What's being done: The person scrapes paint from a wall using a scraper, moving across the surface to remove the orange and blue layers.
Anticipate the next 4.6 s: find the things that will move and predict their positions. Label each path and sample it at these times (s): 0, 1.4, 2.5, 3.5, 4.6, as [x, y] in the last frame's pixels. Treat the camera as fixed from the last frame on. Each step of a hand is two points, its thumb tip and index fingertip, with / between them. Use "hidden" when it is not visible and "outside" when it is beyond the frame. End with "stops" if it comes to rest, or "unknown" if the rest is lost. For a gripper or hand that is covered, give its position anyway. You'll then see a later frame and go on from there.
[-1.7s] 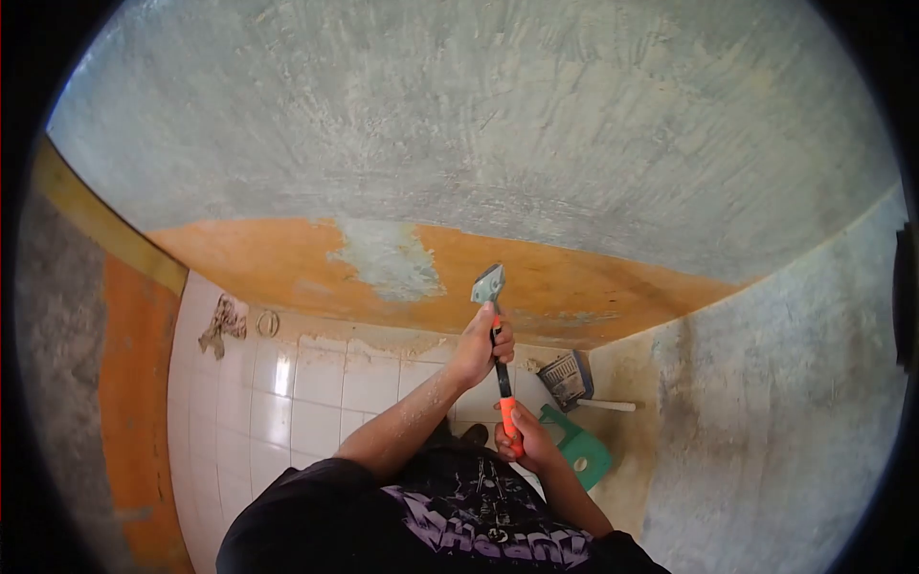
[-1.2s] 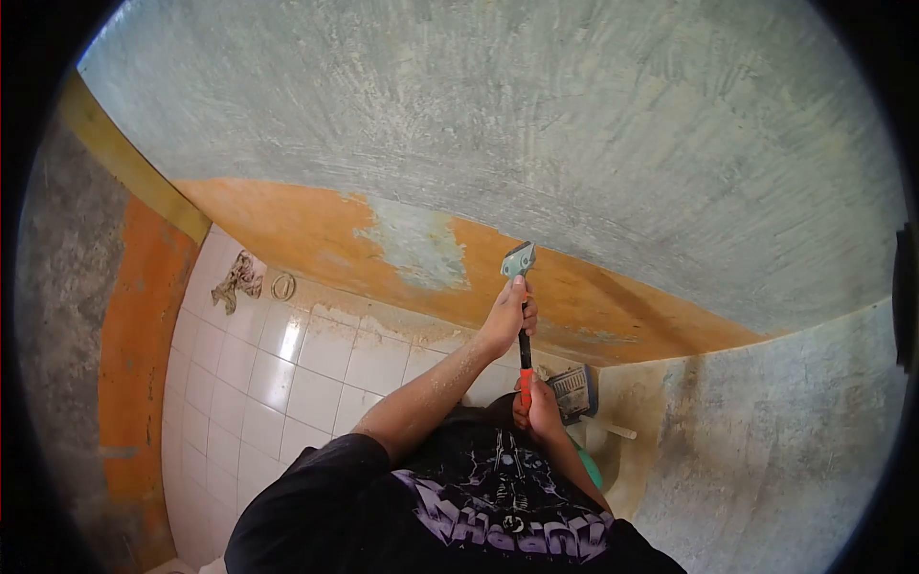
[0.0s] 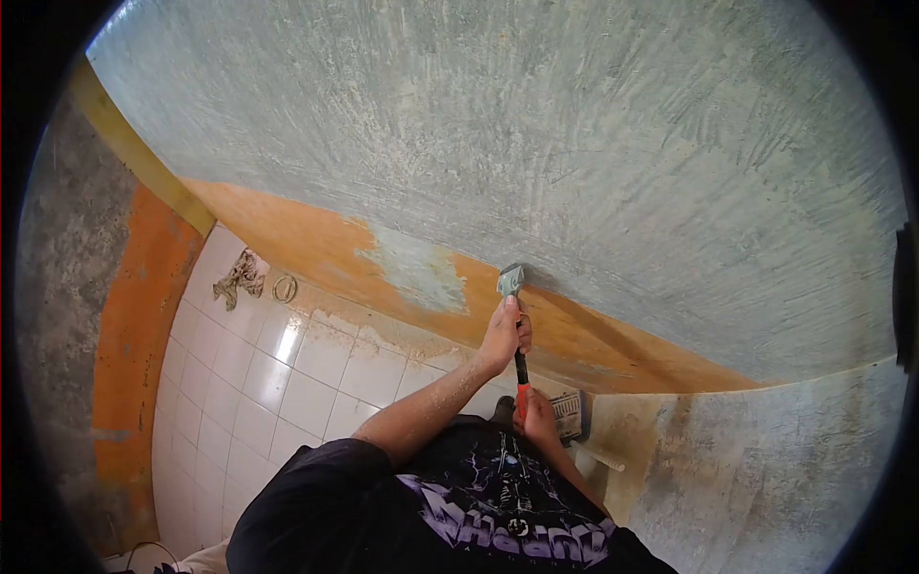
paint scraper with orange and black handle: [518, 346] [521, 342] [523, 342] [522, 345] [500, 331]
left hand: [512, 296]/[524, 312] [509, 291]/[524, 305] [509, 292]/[526, 306] [508, 291]/[526, 308] [476, 275]/[497, 287]
right hand: [531, 387]/[517, 404] [534, 383]/[525, 401] [536, 384]/[528, 404] [537, 386]/[529, 405] [521, 368]/[516, 393]

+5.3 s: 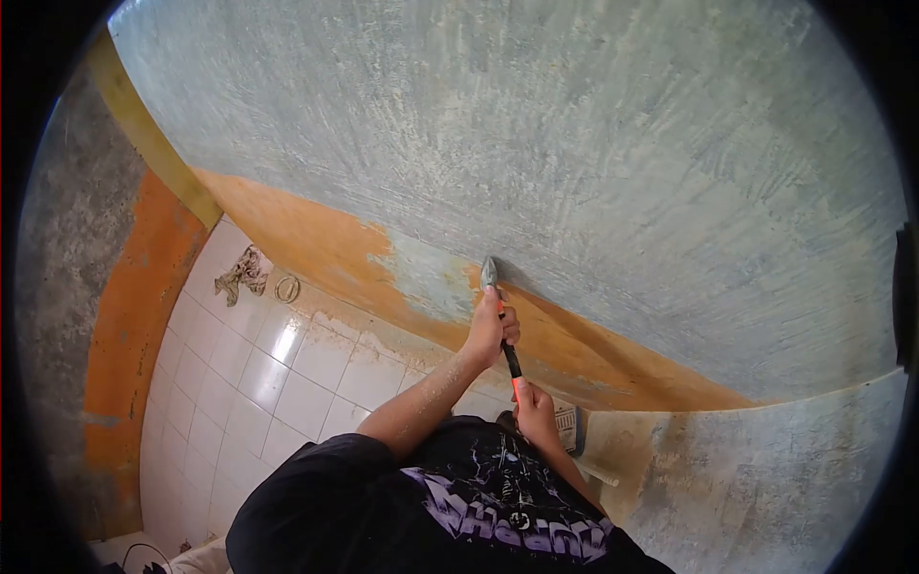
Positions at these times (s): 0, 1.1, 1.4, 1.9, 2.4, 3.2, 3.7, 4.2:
paint scraper with orange and black handle: [507, 340] [515, 346] [521, 349] [505, 341] [486, 328] [510, 344] [511, 345] [476, 323]
left hand: [488, 285]/[507, 299] [496, 289]/[515, 303] [501, 293]/[520, 307] [486, 286]/[505, 301] [463, 274]/[485, 286] [491, 290]/[511, 303] [493, 288]/[512, 303] [449, 269]/[472, 282]
right hand: [522, 380]/[516, 405] [533, 392]/[522, 397] [540, 392]/[529, 398] [523, 386]/[514, 392] [506, 373]/[499, 380] [526, 390]/[518, 395] [525, 388]/[516, 395] [499, 367]/[494, 375]

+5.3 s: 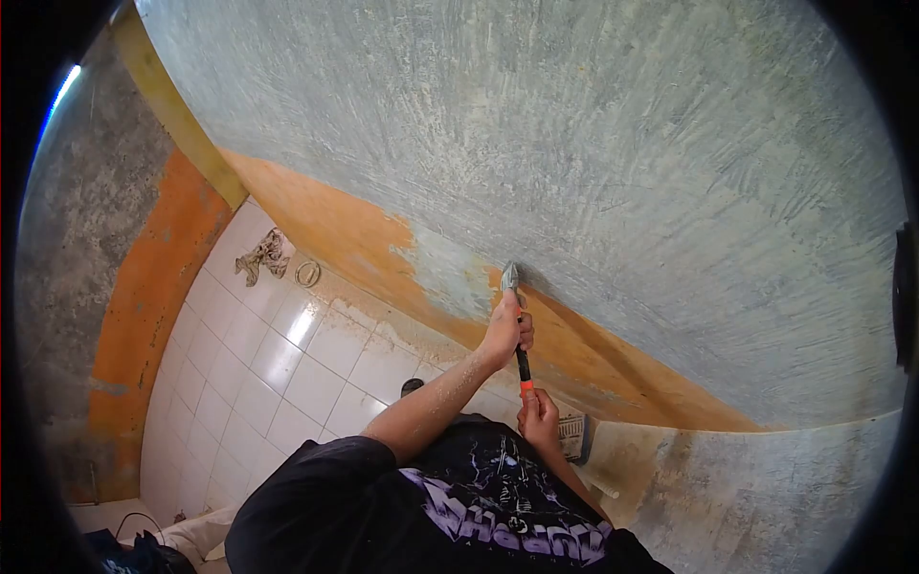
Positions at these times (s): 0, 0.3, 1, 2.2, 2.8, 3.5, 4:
paint scraper with orange and black handle: [520, 346] [515, 340] [488, 325] [464, 315] [488, 327] [505, 335] [474, 314]
left hand: [507, 289]/[524, 305] [501, 283]/[517, 300] [472, 268]/[488, 287] [449, 256]/[469, 275] [471, 269]/[490, 286] [489, 276]/[507, 294] [453, 256]/[475, 272]
right hand: [528, 392]/[521, 397] [526, 386]/[520, 393] [500, 375]/[495, 382] [477, 362]/[470, 371] [501, 374]/[493, 383] [516, 383]/[508, 390] [490, 363]/[485, 369]

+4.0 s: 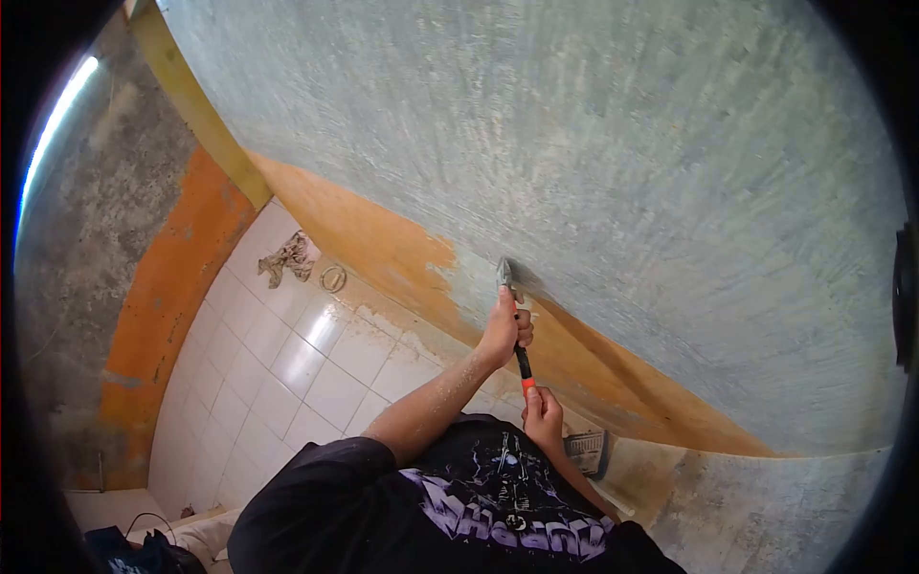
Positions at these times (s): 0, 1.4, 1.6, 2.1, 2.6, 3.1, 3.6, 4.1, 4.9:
right hand: [530, 391]/[524, 396] [514, 391]/[506, 400] [521, 394]/[513, 403] [520, 390]/[512, 398] [520, 386]/[512, 395] [519, 386]/[512, 395] [516, 389]/[507, 399] [510, 389]/[502, 396] [508, 388]/[498, 399]

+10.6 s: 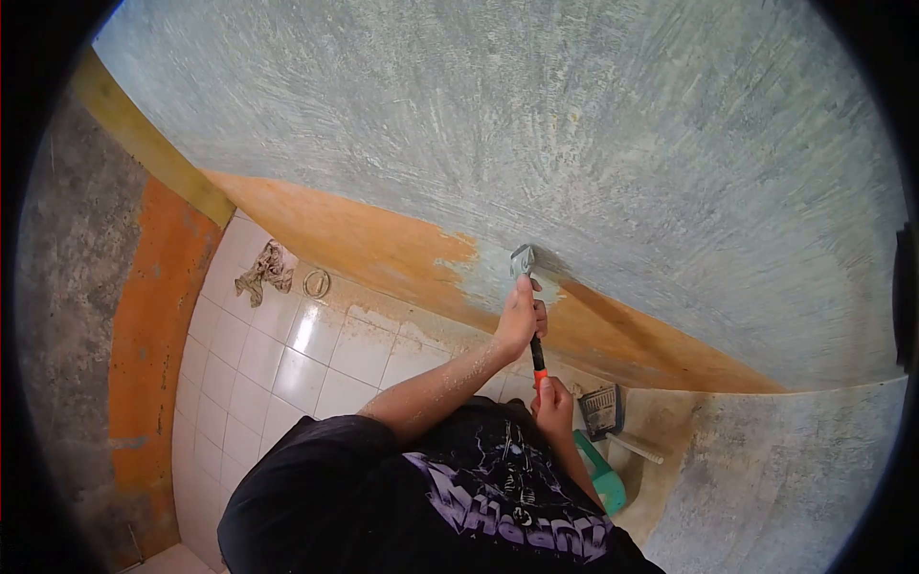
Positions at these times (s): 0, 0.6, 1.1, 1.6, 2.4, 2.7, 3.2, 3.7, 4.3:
right hand: [544, 379]/[535, 389] [553, 381]/[544, 392] [563, 377]/[555, 388] [564, 375]/[556, 385] [558, 377]/[550, 389] [558, 381]/[549, 393] [552, 378]/[545, 386] [550, 374]/[542, 386] [545, 374]/[536, 387]

